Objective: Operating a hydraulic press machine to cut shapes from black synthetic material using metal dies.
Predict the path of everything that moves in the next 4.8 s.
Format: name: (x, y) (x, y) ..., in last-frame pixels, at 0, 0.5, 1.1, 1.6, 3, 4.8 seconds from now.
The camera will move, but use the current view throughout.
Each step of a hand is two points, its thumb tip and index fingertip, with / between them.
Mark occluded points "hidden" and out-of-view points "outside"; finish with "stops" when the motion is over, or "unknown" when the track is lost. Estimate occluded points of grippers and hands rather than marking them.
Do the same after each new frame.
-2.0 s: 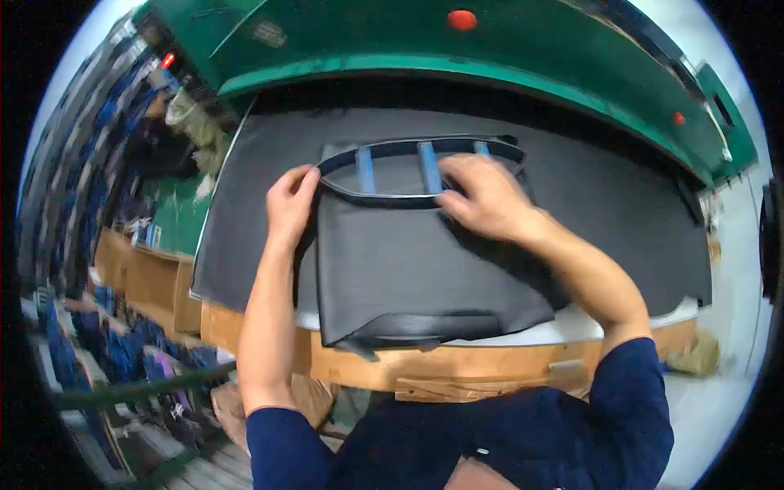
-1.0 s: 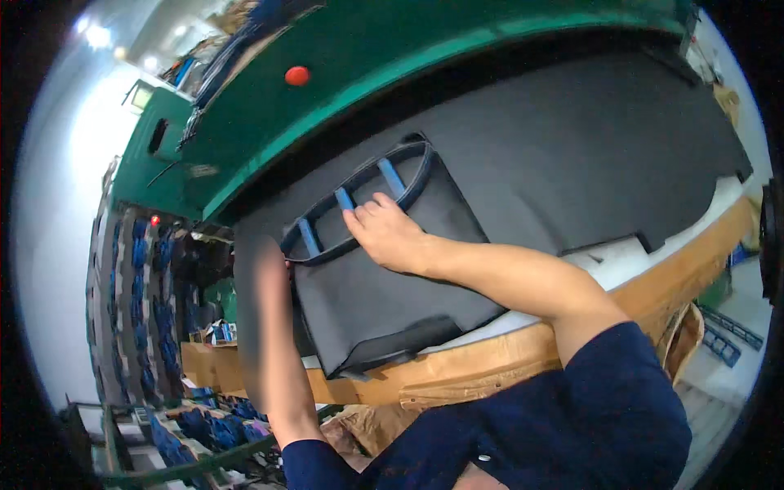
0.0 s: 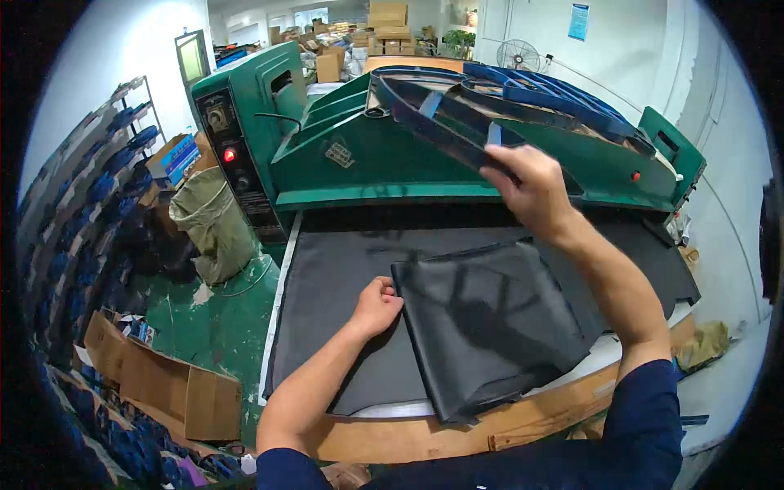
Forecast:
folded black synthetic sheet: (490, 325) (486, 328) (489, 322) (478, 319) (527, 333) outside
left hand: (399, 299)/(388, 282) (403, 302)/(394, 284) (404, 295)/(391, 280) (415, 314)/(402, 321) (368, 342)/(367, 338) outside
right hand: (489, 173)/(491, 150) (415, 81)/(418, 77) (522, 237)/(533, 222) (538, 276)/(530, 276) (597, 277)/(597, 280) (299, 447)/(292, 442)

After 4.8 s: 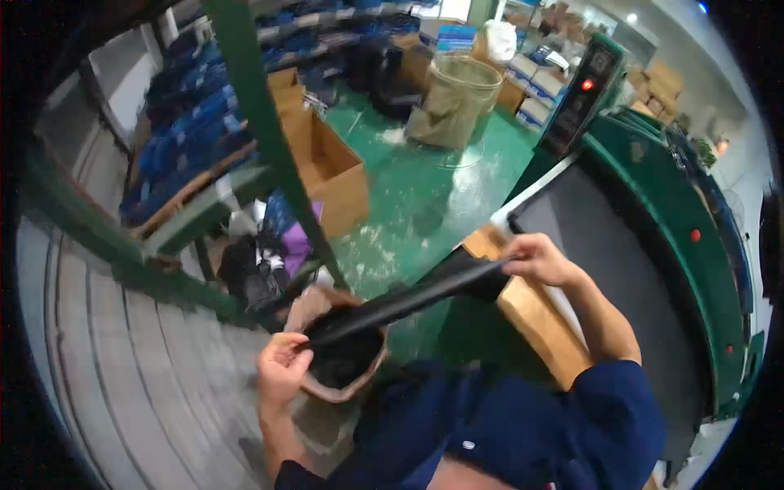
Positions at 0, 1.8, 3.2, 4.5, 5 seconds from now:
folded black synthetic sheet: (404, 303) (177, 146) hidden hidden hidden
large blue cutting die: (717, 224) (717, 224) (717, 224) (717, 224) (725, 242)
left hand: (309, 354)/(303, 338) (131, 152)/(134, 156) (649, 387)/(659, 367) (699, 318)/(710, 309) (737, 236)/(730, 221)
right hand: (503, 268)/(501, 261) (495, 338)/(487, 330) (654, 392)/(663, 382) (740, 366)/(740, 364) (745, 282)/(747, 283)

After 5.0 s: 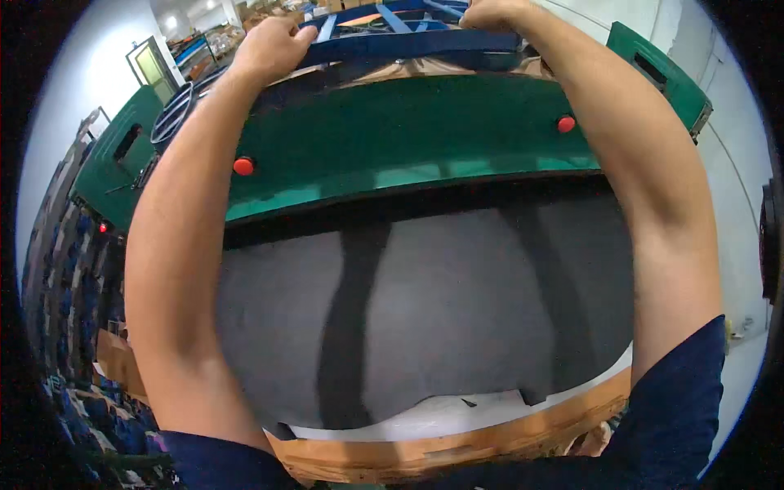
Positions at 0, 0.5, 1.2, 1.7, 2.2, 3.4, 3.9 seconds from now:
large blue cutting die: (398, 31) (377, 33) (378, 57) (404, 232) (564, 259) (546, 285) (549, 282)
left hand: (312, 29)/(291, 37) (319, 48)/(302, 48) outside outside (666, 192)/(704, 153) (464, 302)/(451, 278) (461, 304)/(456, 281)
right hand: (459, 20)/(471, 16) (442, 33)/(457, 28) (439, 180)/(468, 153) (660, 328)/(653, 283) (672, 267)/(663, 286) (611, 264)/(613, 277) (611, 264)/(610, 278)

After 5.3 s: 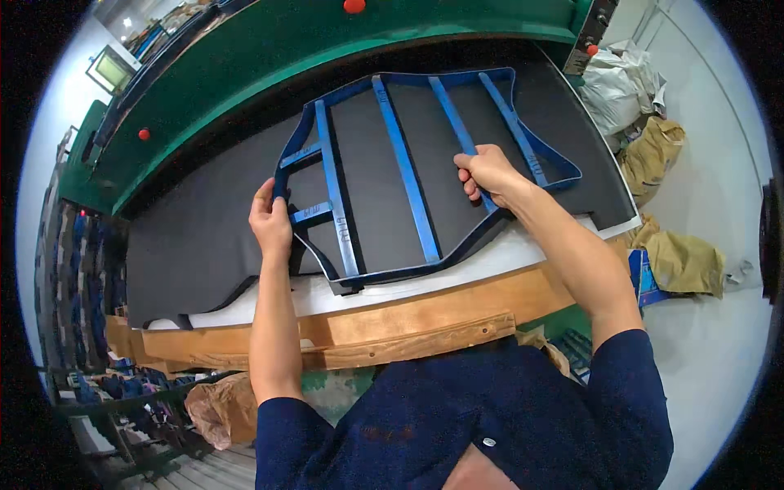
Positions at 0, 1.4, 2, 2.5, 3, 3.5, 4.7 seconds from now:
left hand: (278, 196)/(272, 179) (285, 177)/(277, 158) (283, 178)/(277, 162) (282, 176)/(273, 162) (283, 181)/(276, 165) (282, 181)/(276, 163) (270, 348)/(271, 339)
right hand: (457, 159)/(459, 167) (463, 147)/(462, 157) (463, 142)/(465, 158) (470, 159)/(477, 167) (472, 160)/(483, 169) (468, 157)/(475, 166) (468, 319)/(468, 324)

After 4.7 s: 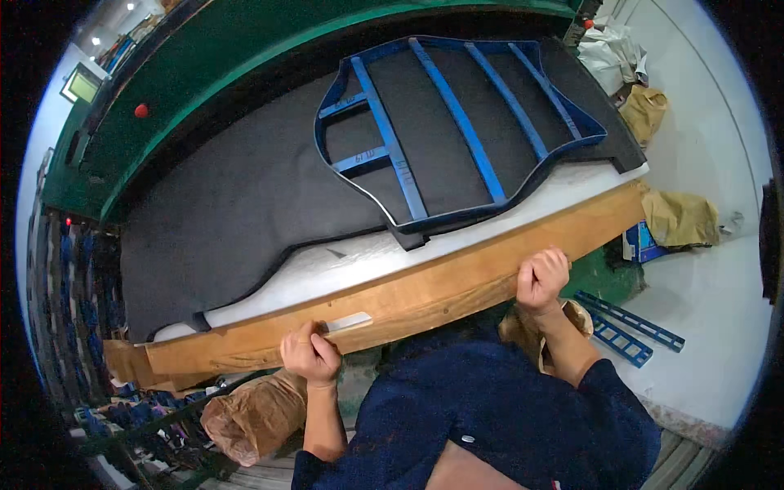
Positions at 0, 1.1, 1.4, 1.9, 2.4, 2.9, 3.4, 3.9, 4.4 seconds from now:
wooden sliding press table: (416, 300) (413, 274) (413, 274) (413, 274) (393, 317) (378, 289) (355, 209) (349, 167) (293, 160)
left hand: (313, 334)/(312, 323) (314, 157)/(300, 146) (313, 157)/(298, 146) (313, 218)/(292, 194) (285, 348)/(278, 333) (276, 321)/(271, 307) (263, 242)/(265, 237) (263, 202)/(264, 209) (207, 173)/(204, 169)
right hand: (527, 261)/(527, 267) (511, 127)/(508, 109) (509, 128)/(505, 114) (518, 213)/(521, 198) (509, 259)/(510, 264) (501, 234)/(496, 236) (452, 156)/(452, 161) (436, 133)/(436, 131) (440, 58)/(440, 62)

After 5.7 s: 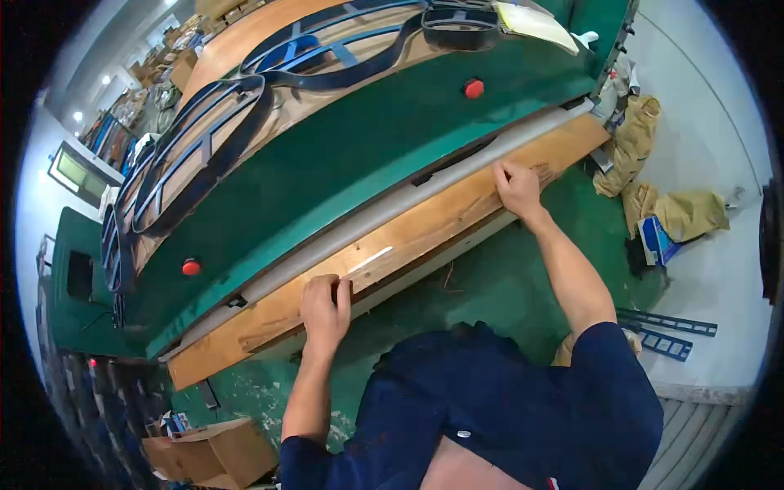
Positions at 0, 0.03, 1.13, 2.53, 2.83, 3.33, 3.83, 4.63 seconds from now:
large blue cutting die: (519, 212) (519, 212) (519, 212) (519, 212) (522, 219) (516, 213) (517, 196) (525, 186)
wooden sliding press table: (404, 243) (407, 241) (395, 223) (496, 371) (487, 364) stops
left hand: (337, 283)/(332, 283) (339, 282)/(335, 282) (339, 269)/(335, 276) (466, 419)/(462, 415) (513, 288)/(493, 269) (502, 266)/(486, 257) (505, 257)/(490, 243) (506, 254)/(492, 234)
right hand: (496, 166)/(502, 179) (495, 166)/(502, 178) (488, 182)/(491, 184) (593, 328)/(598, 333) (593, 223)/(598, 208) (581, 217)/(583, 206) (581, 201)/(587, 198) (594, 190)/(598, 190)

